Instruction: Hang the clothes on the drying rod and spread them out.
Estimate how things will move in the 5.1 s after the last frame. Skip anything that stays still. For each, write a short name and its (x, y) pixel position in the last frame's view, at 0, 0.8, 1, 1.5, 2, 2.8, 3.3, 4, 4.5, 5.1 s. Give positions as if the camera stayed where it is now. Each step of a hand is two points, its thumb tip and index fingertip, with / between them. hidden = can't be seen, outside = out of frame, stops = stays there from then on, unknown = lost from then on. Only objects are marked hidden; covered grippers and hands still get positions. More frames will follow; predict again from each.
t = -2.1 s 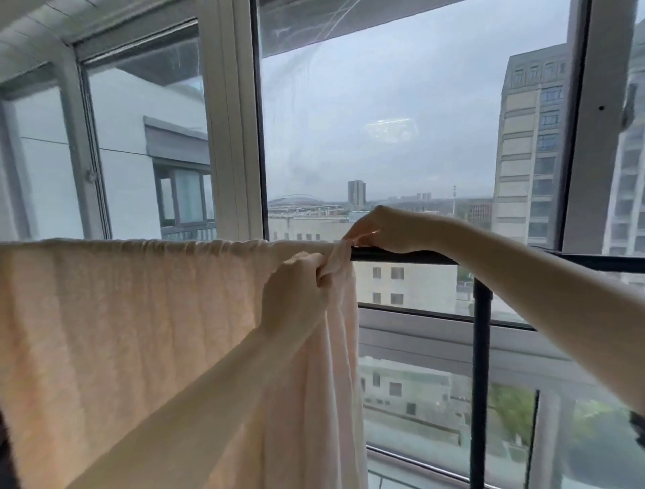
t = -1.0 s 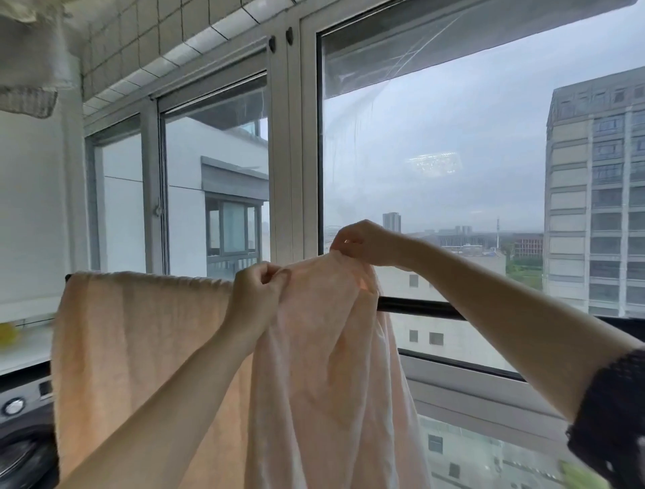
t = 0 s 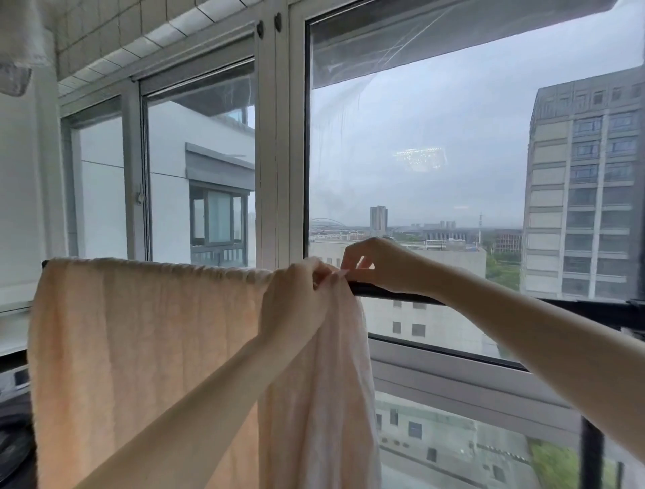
peach bed sheet with navy trim: (207, 368) (305, 376) (340, 386) (394, 403) (375, 416) (349, 430) (350, 451) (384, 442) outside outside
left hand: (341, 269)/(338, 272) (318, 268)/(320, 287) (314, 272)/(316, 291) (405, 277)/(408, 288) (377, 274)/(380, 281) (369, 284)/(374, 284) (389, 330)/(394, 333) (508, 316)/(503, 304) outside outside
right hand: (341, 274)/(342, 276) (487, 235)/(467, 235) (580, 235)/(576, 249) (576, 280)/(584, 293) (515, 274)/(518, 279) (472, 273)/(471, 275) (492, 328)/(498, 329) outside outside outside

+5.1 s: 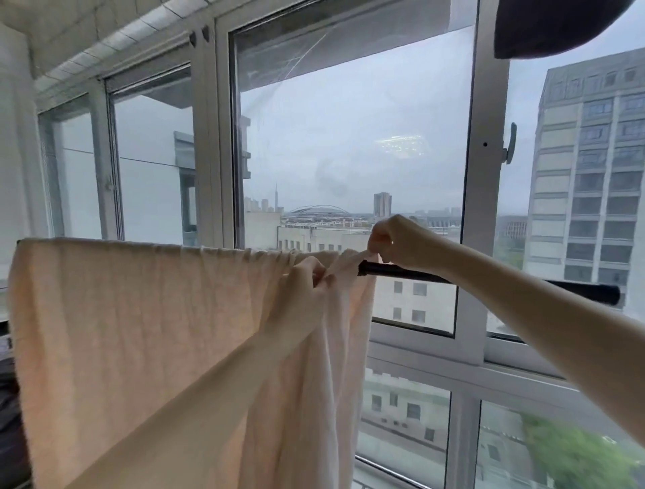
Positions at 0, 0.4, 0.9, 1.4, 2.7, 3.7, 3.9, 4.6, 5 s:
peach bed sheet with navy trim: (192, 358) (183, 335) (172, 335) (162, 332) (293, 341) (319, 350) (325, 350) (429, 407) (456, 433)
left hand: (331, 273)/(332, 282) (292, 228)/(295, 234) (225, 255)/(225, 258) (299, 289)/(277, 270) (425, 206)/(425, 215) (478, 302)/(460, 272) (480, 281)/(466, 276) (491, 237)/(481, 243) (521, 287)/(523, 284)
right hand: (377, 244)/(374, 256) (336, 215)/(333, 221) (280, 246)/(274, 250) (305, 253)/(292, 257) (451, 189)/(436, 201) (480, 296)/(456, 266) (466, 294)/(458, 270) (497, 247)/(486, 232) (516, 268)/(511, 269)

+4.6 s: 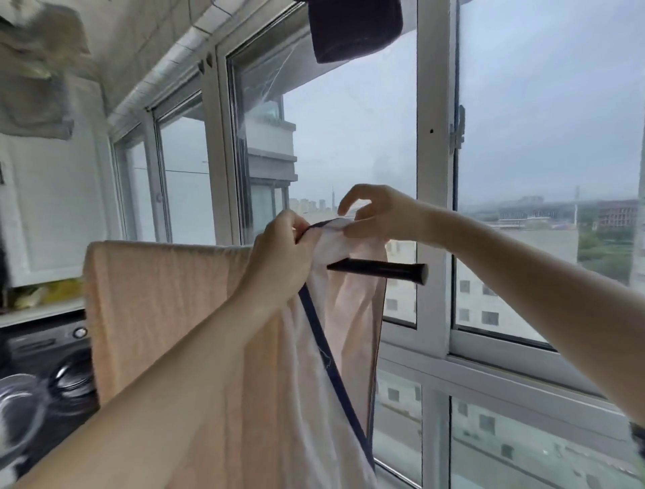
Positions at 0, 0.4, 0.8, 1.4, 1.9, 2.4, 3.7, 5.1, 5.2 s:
peach bed sheet with navy trim: (242, 363) (264, 386) (279, 390) (288, 382) (279, 400) (263, 416) (245, 435) (262, 435) (262, 430)
left hand: (316, 223)/(313, 229) (337, 267)/(337, 264) (357, 253)/(349, 254) (290, 244)/(304, 245) (370, 321)/(361, 344) (349, 390)/(350, 417) outside outside outside
right hand: (348, 233)/(343, 219) (390, 253)/(382, 253) (412, 255)/(411, 241) (413, 247)/(421, 243) (408, 292)/(420, 290) (406, 371)/(408, 379) outside outside outside

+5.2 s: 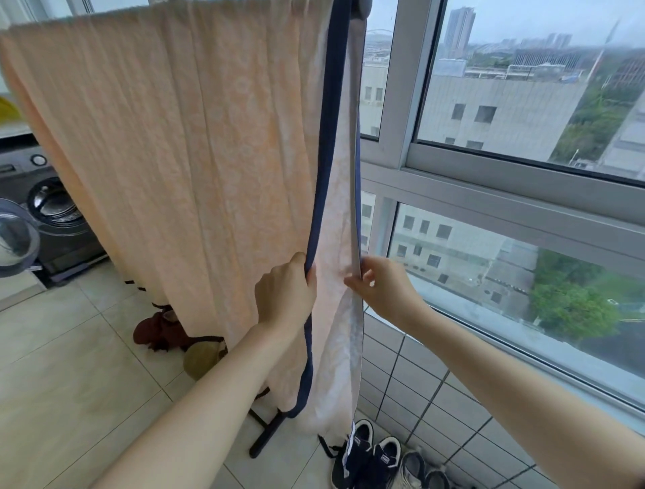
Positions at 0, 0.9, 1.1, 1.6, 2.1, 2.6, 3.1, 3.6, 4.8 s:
peach bed sheet with navy trim: (217, 187) (216, 187) (217, 183) (220, 185) (221, 190) (222, 174) (163, 140) (164, 118) (135, 103)
left hand: (311, 262)/(305, 269) (318, 268)/(314, 277) (316, 261)/(311, 279) (331, 269)/(325, 288) (315, 110)/(304, 134) (284, 33)/(290, 49) (199, 2)/outside (151, 1)/(172, 3) outside
right hand: (349, 274)/(349, 279) (346, 244)/(352, 263) (357, 253)/(376, 275) (355, 243)/(362, 263) (364, 112)/(382, 142) (368, 26)/(363, 49) outside outside outside

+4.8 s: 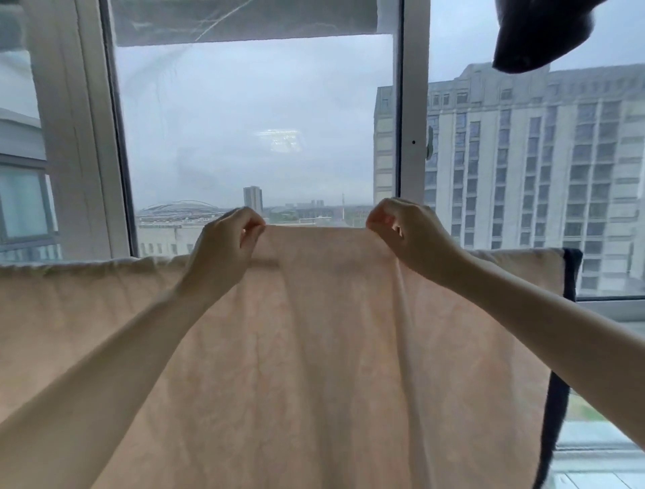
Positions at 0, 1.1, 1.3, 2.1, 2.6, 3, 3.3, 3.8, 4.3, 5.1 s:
peach bed sheet with navy trim: (287, 368) (316, 372) (318, 367) (354, 358) (333, 358) (332, 362) (313, 372) (215, 375) (67, 379) (33, 435)
left hand: (261, 228)/(263, 231) (289, 246)/(293, 248) (328, 242)/(333, 237) (424, 243)/(423, 246) (362, 228)/(364, 230) (382, 253)/(379, 251) (365, 253)/(367, 240) (160, 264)/(173, 256) (24, 272)/(26, 269) outside/(4, 257)
right hand: (371, 223)/(369, 223) (463, 246)/(459, 243) (488, 241)/(477, 241) (513, 255)/(509, 248) (535, 230)/(532, 238) (493, 247)/(485, 245) (426, 253)/(419, 243) (263, 253)/(267, 244) (131, 257)/(142, 261) (104, 269)/(111, 254)

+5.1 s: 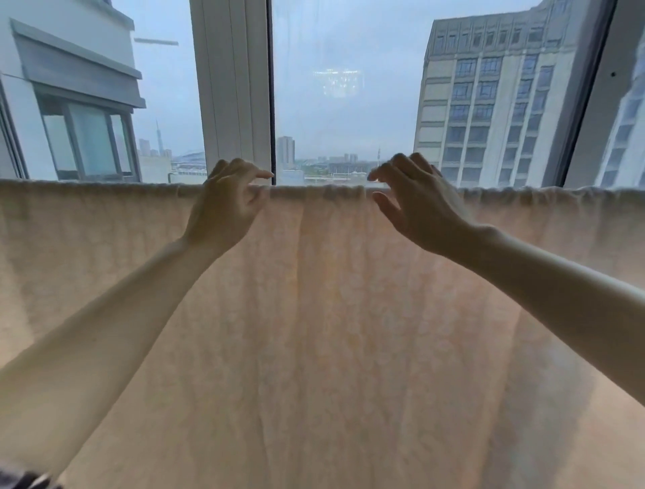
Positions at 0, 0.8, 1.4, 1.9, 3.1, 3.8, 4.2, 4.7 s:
peach bed sheet with navy trim: (322, 338) (370, 293) (296, 281) (166, 276) (74, 279) (93, 280) (86, 276) (14, 272)
left hand: (268, 184)/(268, 177) (243, 167)/(248, 167) (221, 187)/(225, 186) (108, 192)/(118, 182) outside outside outside outside
right hand: (374, 195)/(375, 180) (387, 158)/(385, 165) (302, 179)/(309, 186) (166, 190)/(178, 182) (90, 194)/(97, 192) (135, 208)/(131, 207) (67, 192)/(81, 184) outside

